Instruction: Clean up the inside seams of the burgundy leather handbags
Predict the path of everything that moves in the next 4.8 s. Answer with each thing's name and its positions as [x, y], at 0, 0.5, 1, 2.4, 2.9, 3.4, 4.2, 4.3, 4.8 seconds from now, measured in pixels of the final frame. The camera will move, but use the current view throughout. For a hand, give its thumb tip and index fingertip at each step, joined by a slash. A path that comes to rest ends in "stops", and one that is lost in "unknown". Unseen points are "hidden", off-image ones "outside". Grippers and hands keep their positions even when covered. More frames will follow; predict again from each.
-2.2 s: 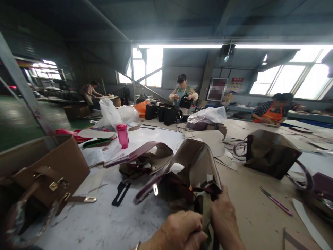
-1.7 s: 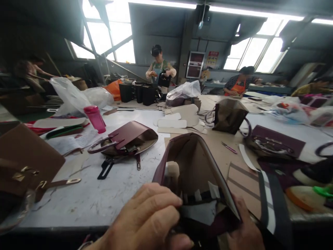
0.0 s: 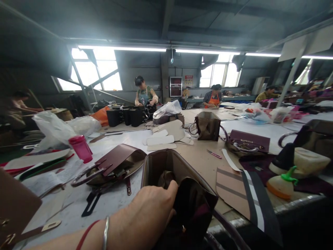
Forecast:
burgundy leather handbag with olive lining: [181, 201] [172, 207] [171, 204] [168, 194] [167, 193] [172, 191] [182, 188] [182, 188] [178, 184]
left hand: [169, 207]/[176, 188] [179, 183]/[181, 179] [183, 180]/[179, 187] [165, 169]/[162, 169] [167, 161]/[163, 162] [168, 159]/[162, 161] [176, 158]/[170, 159] stops

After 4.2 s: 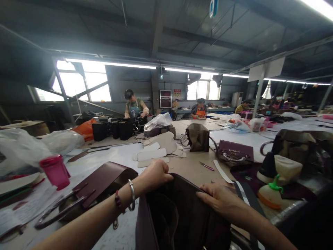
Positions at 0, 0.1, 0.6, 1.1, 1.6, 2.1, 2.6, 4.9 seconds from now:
burgundy leather handbag with olive lining: [180, 215] [179, 215] [174, 211] [171, 209] [169, 208] [170, 209] [170, 219] [174, 226]
left hand: [171, 178]/[164, 180] [171, 177]/[163, 180] [169, 176]/[162, 181] [167, 177]/[159, 182] [165, 178]/[158, 181] [165, 179]/[159, 182] [159, 179]/[154, 187] [146, 209]/[142, 181]
right hand: [198, 192]/[203, 205] [196, 191]/[202, 202] [188, 185]/[190, 193] [182, 183]/[184, 192] [178, 182]/[183, 191] [173, 181]/[179, 190] [171, 184]/[165, 186] [204, 204]/[210, 227]

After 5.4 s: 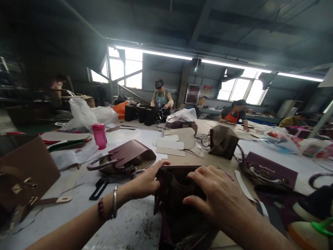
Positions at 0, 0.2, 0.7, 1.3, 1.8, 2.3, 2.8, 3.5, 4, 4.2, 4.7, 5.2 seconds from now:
burgundy leather handbag with olive lining: [185, 208] [183, 205] [183, 202] [180, 197] [182, 197] [185, 197] [187, 198] [194, 204] [192, 204] [192, 202] [192, 201] [198, 207]
left hand: [163, 182]/[171, 165] [162, 191]/[171, 164] [169, 176]/[176, 173] [171, 170]/[173, 175] [171, 171]/[173, 175] [175, 172]/[171, 181] [178, 172]/[173, 181] [182, 170]/[180, 176] [183, 171]/[179, 178] [183, 171]/[179, 178] [196, 177]/[197, 178] [198, 175]/[193, 178]
right hand: [189, 198]/[190, 182] [185, 179]/[185, 183] [188, 175]/[189, 178] [188, 171]/[189, 175] [188, 169]/[188, 173] [189, 167]/[188, 169] [189, 168]/[189, 171] [203, 170]/[206, 173] [205, 169]/[203, 166] [203, 168]/[202, 169] [203, 168]/[201, 170] [215, 174]/[214, 168]

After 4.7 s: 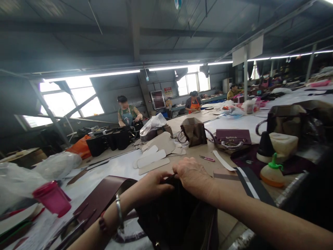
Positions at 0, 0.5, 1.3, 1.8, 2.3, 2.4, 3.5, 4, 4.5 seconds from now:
burgundy leather handbag with olive lining: [177, 217] [184, 220] [184, 221] [187, 225] [185, 223] [185, 221] [233, 245] [235, 236] [229, 230]
left hand: [172, 188]/[175, 187] [174, 183]/[171, 190] [182, 186]/[183, 187] [181, 194]/[188, 187] [180, 192]/[185, 196] [182, 188]/[188, 193] [197, 183]/[196, 195] [195, 178]/[195, 190] [194, 178]/[194, 189]
right hand: [177, 173]/[177, 176] [188, 173]/[185, 167] [186, 173]/[186, 176] [202, 185]/[200, 185] [199, 188]/[203, 194] [199, 187]/[203, 193] unknown

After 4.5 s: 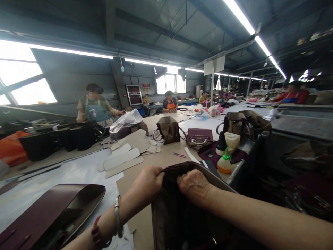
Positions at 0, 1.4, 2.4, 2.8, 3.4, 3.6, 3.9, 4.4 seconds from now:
burgundy leather handbag with olive lining: [193, 215] [201, 208] [203, 206] [210, 215] [207, 209] [206, 210] [204, 212] [209, 213]
left hand: [165, 173]/[164, 184] [169, 171]/[171, 179] [166, 171]/[170, 175] [166, 172]/[168, 177] [166, 168]/[168, 172] [167, 167]/[169, 172] [166, 167]/[164, 176] [170, 165]/[170, 170]
right hand: [183, 182]/[183, 185] [187, 183]/[186, 187] [183, 169]/[179, 162] [181, 167]/[179, 165] [177, 164]/[179, 161] [174, 166]/[176, 159] [171, 166]/[176, 164] [182, 166]/[183, 158]

